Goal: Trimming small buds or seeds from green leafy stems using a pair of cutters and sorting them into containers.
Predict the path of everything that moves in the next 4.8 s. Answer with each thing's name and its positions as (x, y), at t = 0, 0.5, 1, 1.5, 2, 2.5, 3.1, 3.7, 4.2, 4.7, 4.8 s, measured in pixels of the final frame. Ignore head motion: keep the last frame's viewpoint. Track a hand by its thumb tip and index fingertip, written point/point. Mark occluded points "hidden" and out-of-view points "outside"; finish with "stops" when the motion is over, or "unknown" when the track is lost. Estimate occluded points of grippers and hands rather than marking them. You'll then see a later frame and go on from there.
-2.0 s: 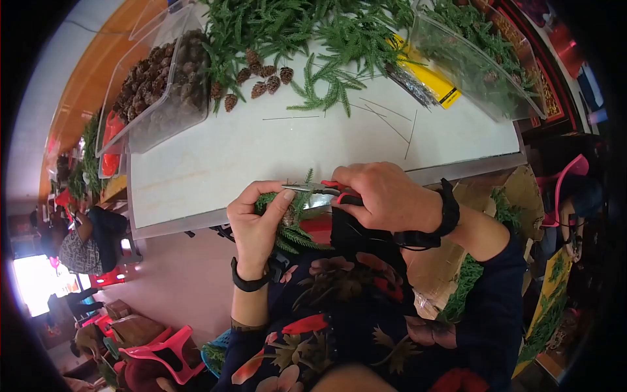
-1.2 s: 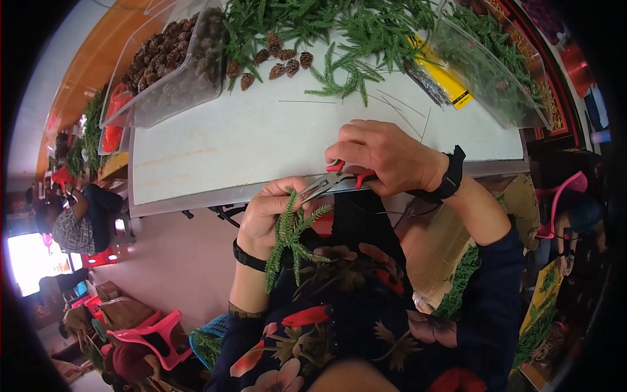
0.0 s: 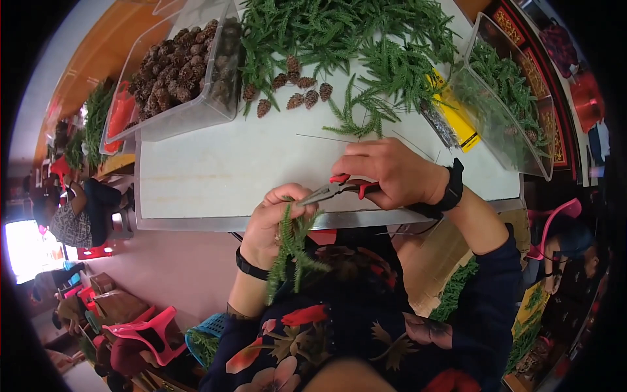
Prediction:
red-handled needle-nose pliers: (336, 188) (342, 174) (331, 193) (332, 181) (333, 178) (332, 181) (343, 173) (344, 176) (341, 177) (343, 171) (343, 172)
green sprig with attached pine cone: (292, 240) (294, 231) (289, 246) (303, 211) (301, 207) (302, 209) (316, 200) (316, 201) (315, 204) (313, 206) (313, 210)
left hand: (299, 210)/(305, 210) (295, 197)/(299, 194) (294, 210)/(298, 206) (298, 196)/(298, 190) (293, 187)/(293, 184) (294, 188)/(296, 184) (313, 194)/(310, 177) (313, 196)/(311, 177) (311, 196)/(308, 176) (308, 197)/(311, 179) (308, 198)/(314, 179)
right hand: (362, 193)/(341, 179) (356, 189)/(345, 165) (353, 195)/(332, 179) (358, 197)/(351, 181) (353, 197)/(356, 180) (342, 201)/(349, 184) (365, 190)/(370, 172) (361, 196)/(366, 176) (359, 199)/(364, 179) (371, 174)/(362, 155) (376, 165)/(362, 146)

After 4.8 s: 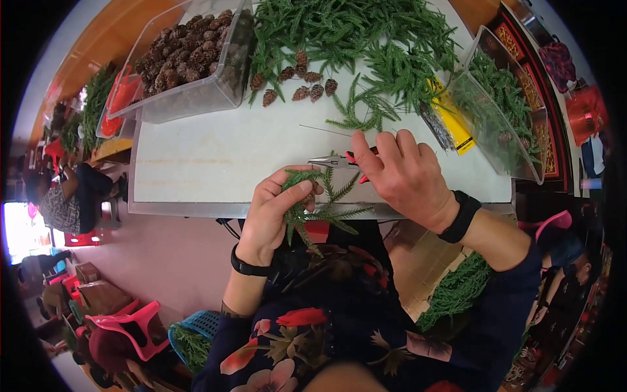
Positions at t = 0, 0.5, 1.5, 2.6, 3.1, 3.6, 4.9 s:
red-handled needle-nose pliers: (344, 162) (344, 166) (343, 183) (342, 178) (339, 180) (344, 181) (335, 180)
left hand: (308, 186)/(314, 169) (304, 185)/(303, 166) (309, 194)/(310, 173) (310, 193)/(309, 174) (313, 195)/(312, 177) (317, 197)/(316, 181) (306, 193)/(303, 175)
right hand: (376, 158)/(365, 138) (362, 192)/(355, 164) (356, 209)/(348, 176) (352, 202)/(355, 181) (351, 203)/(358, 187) (360, 201)/(367, 187) (346, 204)/(354, 187)

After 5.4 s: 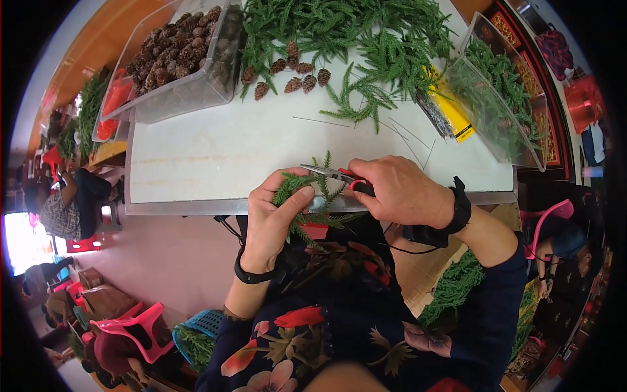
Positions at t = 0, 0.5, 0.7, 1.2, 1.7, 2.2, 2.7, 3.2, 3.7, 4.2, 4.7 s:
red-handled needle-nose pliers: (337, 174) (340, 174) (341, 174) (340, 174) (337, 174) (338, 172) (335, 173) (354, 143) (349, 139) stops
green sprig with attached pine cone: (309, 203) (312, 203) (311, 202) (310, 194) (307, 192) (312, 195) (308, 193) (299, 197) (310, 208) (329, 232) (521, 91)
left hand: (309, 190)/(308, 176) (309, 186)/(308, 171) (308, 188)/(308, 172) (311, 190)/(309, 170) (310, 188)/(307, 169) (309, 188)/(308, 169) (307, 189)/(306, 171) (294, 191)/(296, 171) (308, 205)/(307, 181) (327, 233)/(328, 208) (317, 238)/(317, 210)
right hand: (353, 195)/(360, 181) (351, 202)/(361, 182) (353, 198)/(361, 176) (355, 198)/(362, 179) (348, 195)/(362, 178) (346, 195)/(358, 178) (343, 197)/(353, 179) (355, 167)/(364, 139) (351, 159)/(359, 133) (336, 230)/(339, 232) (523, 120)/(505, 119)

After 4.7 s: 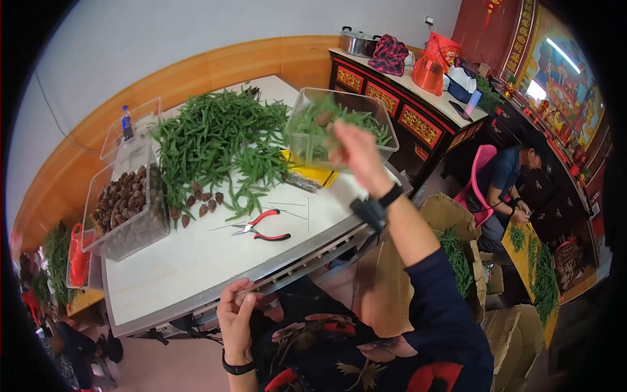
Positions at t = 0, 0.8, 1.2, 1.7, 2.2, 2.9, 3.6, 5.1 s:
small brown pine cone: (219, 197) (219, 197) (219, 197) (218, 195) (223, 192) (231, 186) (263, 149) (238, 210)
green fir sprig: (243, 199) (243, 199) (243, 199) (243, 199) (243, 199) (243, 199) (243, 199) (228, 193)
left hand: (251, 295)/(245, 279) (204, 279)/(202, 268) (175, 241)/(181, 237) (217, 198)/(210, 197) (216, 198)/(209, 198) (225, 185)/(224, 171) (238, 189)/(234, 181) (220, 195)/(221, 192)
right hand: (331, 135)/(325, 146) (277, 196)/(279, 195) (245, 201)/(249, 197) (245, 179)/(251, 179) (247, 176)/(252, 176) (239, 187)/(232, 181) (259, 155)/(256, 147) (244, 217)/(236, 202)

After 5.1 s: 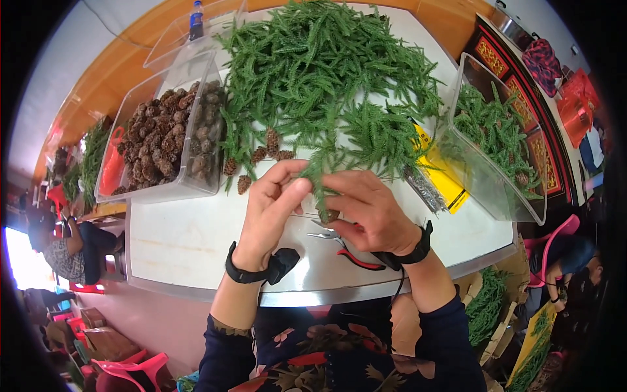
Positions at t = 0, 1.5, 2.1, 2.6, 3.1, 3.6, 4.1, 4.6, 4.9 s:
small brown pine cone: (329, 213) (341, 197) (327, 214) (330, 208) (338, 188) (331, 195) stops
green fir sprig: (319, 171) (323, 176) (306, 181) (306, 173) stops
left hand: (307, 180)/(310, 168) (299, 179)/(289, 152) (303, 181)/(299, 172) (300, 181)/(298, 169) (306, 184)/(305, 170) (301, 183)/(302, 171) stops
right hand: (334, 222)/(330, 202) (340, 210)/(340, 188) (333, 221)/(328, 206) (332, 218)/(329, 200) (337, 201)/(337, 179) (330, 205)/(328, 183) (332, 200)/(330, 179) (337, 202)/(327, 190) (341, 199)/(328, 194)

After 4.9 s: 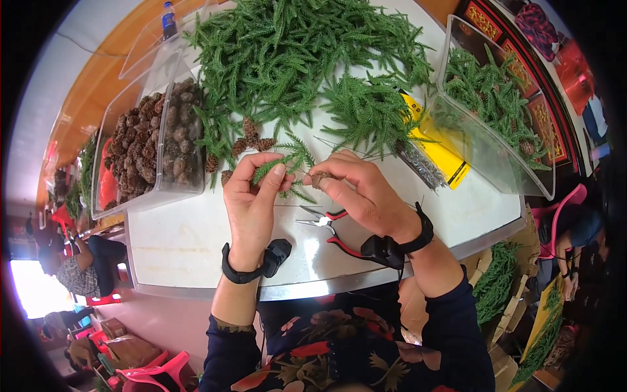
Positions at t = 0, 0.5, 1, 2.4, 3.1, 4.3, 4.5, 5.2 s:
red-handled needle-nose pliers: (324, 220) (324, 220) (324, 220) (324, 220) (324, 220) (324, 220) (329, 218) (339, 211)
small brown pine cone: (319, 180) (322, 177) (315, 175) (323, 195) (327, 207) (310, 254) (297, 258) (257, 269)
green fir sprig: (289, 164) (293, 165) (300, 166) (297, 191) (312, 197) (309, 251) (313, 244) (263, 259)
left hand: (281, 167)/(280, 158) (282, 168)/(284, 161) (284, 171)/(291, 166) (312, 188)/(312, 182) (318, 193)/(322, 189) (308, 244)/(305, 238) (308, 240)/(303, 236) (249, 255)/(254, 249)
right hand: (325, 185)/(313, 181) (323, 177)/(307, 179) (317, 181)/(324, 165) (321, 179)/(315, 165) (329, 185)/(322, 179) (325, 238)/(322, 235) (326, 235)/(326, 229) (366, 240)/(351, 203)

